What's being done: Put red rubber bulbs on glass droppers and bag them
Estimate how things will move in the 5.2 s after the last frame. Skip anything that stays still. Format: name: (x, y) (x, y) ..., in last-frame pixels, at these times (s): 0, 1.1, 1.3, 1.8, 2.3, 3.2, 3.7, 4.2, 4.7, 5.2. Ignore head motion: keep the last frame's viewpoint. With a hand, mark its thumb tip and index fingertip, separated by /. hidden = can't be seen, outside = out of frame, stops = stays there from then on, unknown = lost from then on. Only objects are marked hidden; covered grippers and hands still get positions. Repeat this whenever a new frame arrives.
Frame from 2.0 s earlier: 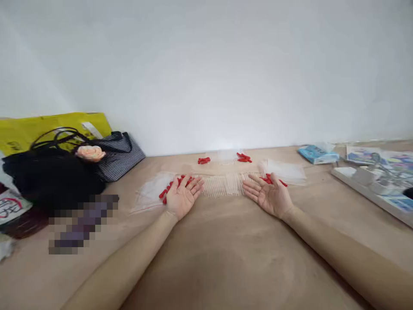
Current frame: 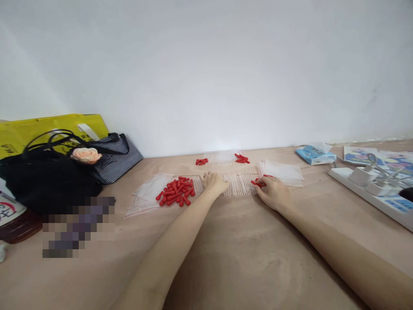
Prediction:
red rubber bulb: (255, 183) (253, 184) (253, 183) (230, 189) (231, 196) (230, 198) stops
glass dropper tube: hidden hidden (217, 179) (213, 196) (216, 196) (218, 198) (219, 200) stops
left hand: (228, 183)/(221, 183) (227, 176)/(223, 181) (220, 177)/(219, 185) (208, 198)/(214, 197) (212, 199)/(216, 197) (216, 199)/(219, 198) (217, 201)/(220, 199) (216, 202)/(220, 200) stops
right hand: (257, 187)/(257, 186) (255, 188)/(254, 184) (254, 187)/(251, 183) (231, 192)/(227, 186) (232, 198)/(228, 195) (228, 201)/(226, 198) (229, 201)/(225, 199) (228, 201)/(224, 201) stops

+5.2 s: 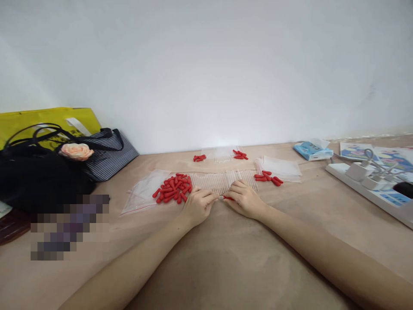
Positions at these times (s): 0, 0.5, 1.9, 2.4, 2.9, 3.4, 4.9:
red rubber bulb: (227, 197) (229, 195) (229, 196) (230, 197) (231, 193) (232, 189) (252, 171)
glass dropper tube: (219, 197) (219, 196) (218, 197) (219, 198) (219, 195) (219, 192) (255, 182)
right hand: (225, 200)/(224, 200) (225, 197)/(225, 198) (226, 199)/(223, 198) (225, 200)/(223, 199) (226, 197)/(225, 196) (228, 191)/(227, 192) (260, 173)/(259, 174)

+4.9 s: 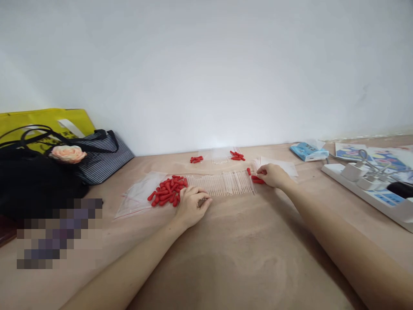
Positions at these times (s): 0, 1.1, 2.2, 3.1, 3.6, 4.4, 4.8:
red rubber bulb: hidden (257, 171) (260, 165) (230, 195) stops
glass dropper tube: hidden hidden hidden hidden (214, 195) (218, 202) (205, 181)
left hand: (210, 200)/(211, 202) (203, 191)/(201, 186) (212, 198)/(202, 181) (208, 192)/(203, 193) (204, 192)/(204, 194) (213, 205)/(209, 207) (200, 183)/(196, 188)
right hand: (257, 174)/(256, 176) (255, 174)/(255, 173) (260, 161)/(261, 159) (231, 199)/(231, 195) (233, 200)/(230, 197) (231, 202)/(222, 197) (231, 200)/(224, 198)

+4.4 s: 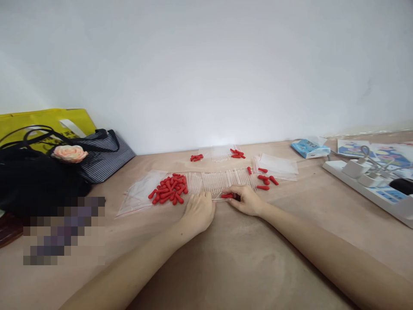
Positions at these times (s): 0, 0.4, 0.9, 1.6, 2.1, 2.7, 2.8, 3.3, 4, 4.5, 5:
red rubber bulb: (227, 196) (228, 194) (231, 191) (228, 197) (227, 199) (228, 200) (228, 200) (228, 201) (226, 183) (221, 177) (252, 168)
glass dropper tube: (217, 200) (205, 179) (215, 187) (216, 197) (216, 198) (217, 200) (217, 200) (218, 201) (217, 192) (219, 192) (256, 180)
left hand: (213, 202)/(209, 204) (199, 182)/(196, 186) (207, 188)/(206, 196) (207, 198)/(212, 198) (207, 199)/(213, 200) (207, 202)/(214, 201) (207, 201)/(214, 201) (211, 203)/(214, 204) (214, 199)/(218, 200) (220, 198)/(221, 207) (205, 193)/(205, 191)
right hand: (231, 200)/(221, 195) (230, 198)/(223, 196) (231, 194)/(226, 193) (228, 201)/(226, 200) (227, 202)/(222, 203) (227, 204)/(223, 203) (227, 204)/(222, 203) (226, 206)/(221, 203) (221, 197)/(222, 190) (217, 190)/(218, 196) (254, 172)/(257, 169)

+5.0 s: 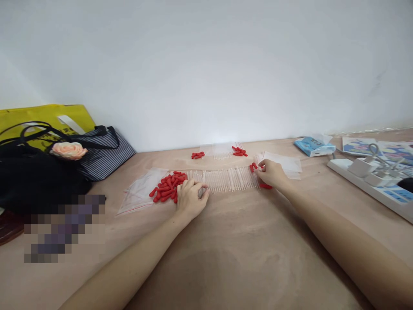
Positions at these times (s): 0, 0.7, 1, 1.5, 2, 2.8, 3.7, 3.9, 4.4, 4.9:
red rubber bulb: (266, 187) (268, 188) (268, 188) (275, 188) (242, 178) (227, 194) (228, 199) (228, 200) (228, 199) (228, 196)
glass dropper tube: hidden hidden hidden hidden (210, 183) (216, 195) (219, 198) stops
left hand: (207, 191)/(207, 188) (208, 193)/(200, 186) (205, 187)/(201, 180) (204, 183)/(205, 179) (205, 188)/(211, 187) (212, 196)/(215, 198) (213, 200)/(218, 201) (214, 201)/(218, 201) (216, 200)/(217, 200) (217, 198)/(219, 200)
right hand: (257, 170)/(259, 167) (266, 188)/(268, 187) (269, 189)/(268, 189) (274, 189)/(278, 189) (244, 181)/(240, 177) (228, 197)/(223, 195) (227, 202)/(224, 201) (227, 204)/(224, 203) (227, 202)/(224, 200) (226, 201)/(224, 197)

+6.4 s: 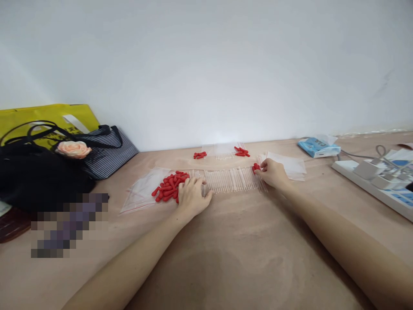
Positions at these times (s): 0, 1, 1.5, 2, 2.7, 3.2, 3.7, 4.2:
red rubber bulb: hidden (268, 170) (244, 173) (234, 191) (231, 193) stops
glass dropper tube: hidden hidden (210, 182) (217, 192) (219, 193) (221, 195) stops
left hand: (211, 191)/(206, 185) (206, 186)/(203, 187) (209, 180)/(207, 180) (209, 194)/(214, 193) (210, 194)/(217, 193) (211, 195)/(220, 194) (210, 197)/(221, 195) (213, 198)/(222, 196)
right hand: (258, 169)/(261, 168) (271, 174)/(271, 177) (243, 176)/(239, 174) (234, 196)/(232, 191) (231, 197)/(227, 195) (230, 198)/(228, 198) (231, 199)/(229, 200) (232, 198)/(228, 197)

